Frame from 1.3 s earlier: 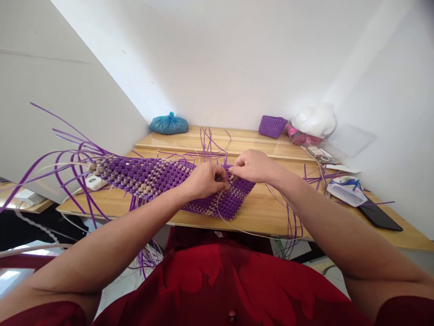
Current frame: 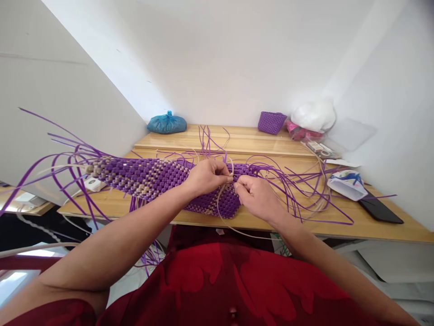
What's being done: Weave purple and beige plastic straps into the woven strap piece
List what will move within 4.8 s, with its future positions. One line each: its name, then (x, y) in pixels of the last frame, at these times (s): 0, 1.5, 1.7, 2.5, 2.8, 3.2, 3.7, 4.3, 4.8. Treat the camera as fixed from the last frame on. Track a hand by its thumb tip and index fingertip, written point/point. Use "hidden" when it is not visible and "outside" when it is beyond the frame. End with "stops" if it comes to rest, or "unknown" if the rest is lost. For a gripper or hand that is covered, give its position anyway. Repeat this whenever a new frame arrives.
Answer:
beige plastic strap: (220, 214) (217, 207) (215, 202) (234, 176) (241, 172) (242, 169) (232, 166) (232, 167) (238, 168)
purple plastic strap: hidden hidden hidden hidden hidden hidden (231, 184) (233, 180) (223, 170)
right hand: (237, 185)/(244, 196) (227, 210)/(227, 204) (213, 215)/(213, 215) (234, 175)/(238, 179) (247, 164)/(245, 167) (257, 160)/(260, 161) (235, 188)/(235, 190) (236, 179)/(233, 172) (221, 172)/(223, 179)

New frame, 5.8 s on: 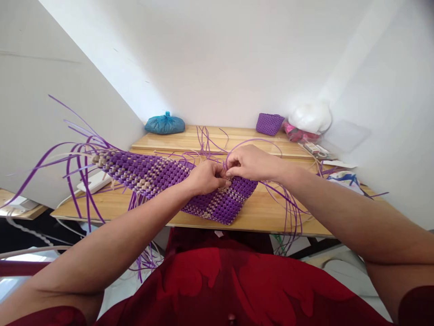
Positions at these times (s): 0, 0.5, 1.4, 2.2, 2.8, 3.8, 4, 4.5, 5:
beige plastic strap: hidden hidden (230, 176) (224, 181) (225, 178) (221, 189) (221, 191) (227, 178) (230, 171)
purple plastic strap: (254, 139) (259, 172) (258, 138) (243, 160) (241, 164) (243, 166) (239, 171) (239, 148) (241, 162)
left hand: (230, 183)/(223, 183) (227, 182)/(226, 182) (229, 178)/(221, 182) (225, 181)/(222, 183) (224, 181)/(221, 185) (224, 185)/(222, 186) (224, 185)/(222, 186) (224, 185)/(222, 186) (218, 186)/(224, 173)
right hand: (229, 174)/(230, 178) (218, 167)/(217, 172) (217, 156)/(224, 163) (230, 174)/(230, 177) (223, 192)/(220, 193) (212, 203)/(214, 207) (220, 202)/(216, 203) (247, 158)/(249, 161) (250, 162)/(251, 167)

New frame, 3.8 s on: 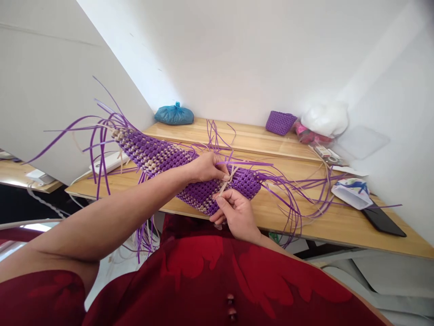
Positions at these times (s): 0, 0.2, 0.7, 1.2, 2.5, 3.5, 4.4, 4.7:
purple and beige woven piece: (184, 165) (183, 166) (181, 168) (181, 166) (173, 171) (169, 174) (168, 176) (167, 177)
beige plastic strap: (226, 184) (226, 186) (233, 174) (236, 168) (236, 162) (233, 161) stops
purple plastic strap: (250, 164) (245, 168) (248, 145) (248, 159) hidden hidden hidden hidden
purple plastic strap: hidden hidden hidden hidden (229, 155) (233, 190) (216, 212) (214, 214)
left hand: (229, 181)/(227, 181) (229, 181)/(227, 182) (229, 181)/(227, 182) (223, 181)/(230, 169) (225, 183)/(222, 177) (220, 180)/(221, 183) stops
right hand: (216, 197)/(217, 201) (224, 196)/(220, 198) (255, 156)/(256, 159) (257, 160)/(258, 165) (238, 157)/(239, 161) (232, 183)/(227, 163) (232, 171)/(234, 175) (223, 164)/(224, 166)

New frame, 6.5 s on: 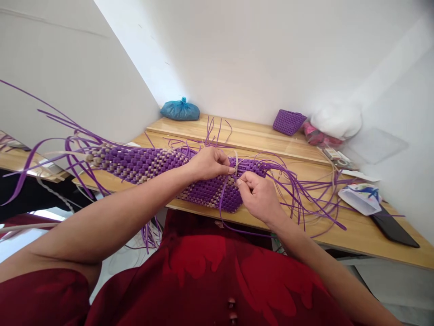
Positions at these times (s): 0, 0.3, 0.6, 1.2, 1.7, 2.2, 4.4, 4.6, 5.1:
purple and beige woven piece: (174, 168) (173, 167) (174, 168) (175, 167) (179, 168) (179, 168) (182, 165) stops
purple plastic strap: (221, 213) (217, 210) (219, 211) (257, 200) (261, 143) (248, 110) (226, 83) (235, 132) (252, 161)
right hand: (238, 181)/(241, 191) (239, 185)/(239, 193) (236, 187)/(228, 177) (238, 168)/(235, 171) (282, 120)/(273, 136) (260, 170)/(261, 171) (239, 145)/(243, 148) (232, 162)/(231, 167) (222, 157)/(221, 162)

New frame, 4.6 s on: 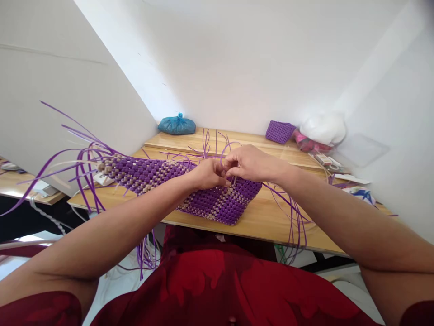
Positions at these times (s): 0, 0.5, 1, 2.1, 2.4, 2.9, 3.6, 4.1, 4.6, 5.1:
purple and beige woven piece: (182, 179) (183, 177) (185, 177) (189, 177) (189, 179) (190, 179) (185, 181) (184, 180) (184, 188) (184, 192)
purple plastic strap: (229, 146) (248, 172) (256, 147) (231, 186) (230, 187) (230, 189) (249, 151) (252, 160) hidden hidden
left hand: (230, 186)/(227, 183) (227, 187)/(229, 183) (233, 181)/(225, 181) (236, 178)/(228, 178) (234, 178)/(228, 180) (232, 183)/(230, 182) (232, 183)/(230, 183) (231, 166)/(234, 165) (209, 192)/(210, 174) (205, 199)/(206, 175)
right hand: (229, 174)/(228, 179) (219, 170)/(218, 175) (232, 182)/(233, 187) (230, 198)/(230, 201) (226, 200)/(225, 202) (222, 196)/(225, 204) (260, 145)/(259, 148) (261, 160)/(259, 167) (245, 195)/(245, 201) (243, 204)/(243, 209)

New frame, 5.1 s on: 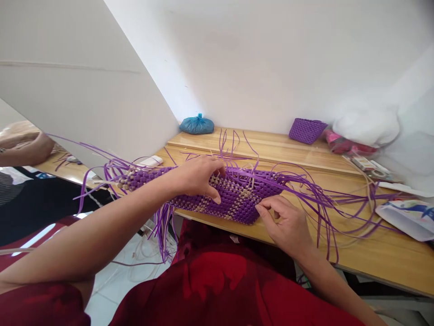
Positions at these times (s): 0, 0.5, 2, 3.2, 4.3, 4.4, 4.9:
purple and beige woven piece: (201, 189) (201, 189) (203, 188) (204, 185) (210, 189) stops
purple plastic strap: hidden (256, 184) (244, 159) (260, 168) (299, 164) (301, 163) (315, 161)
left hand: (220, 198)/(222, 174) (227, 192)/(229, 169) (238, 199)/(233, 179) (237, 200)/(241, 175) (253, 190)/(252, 189) (253, 189)/(252, 188) (250, 186)/(248, 186)
right hand: (259, 206)/(259, 211) (237, 189)/(237, 182) (244, 165)/(250, 167) (275, 149)/(266, 162) unknown

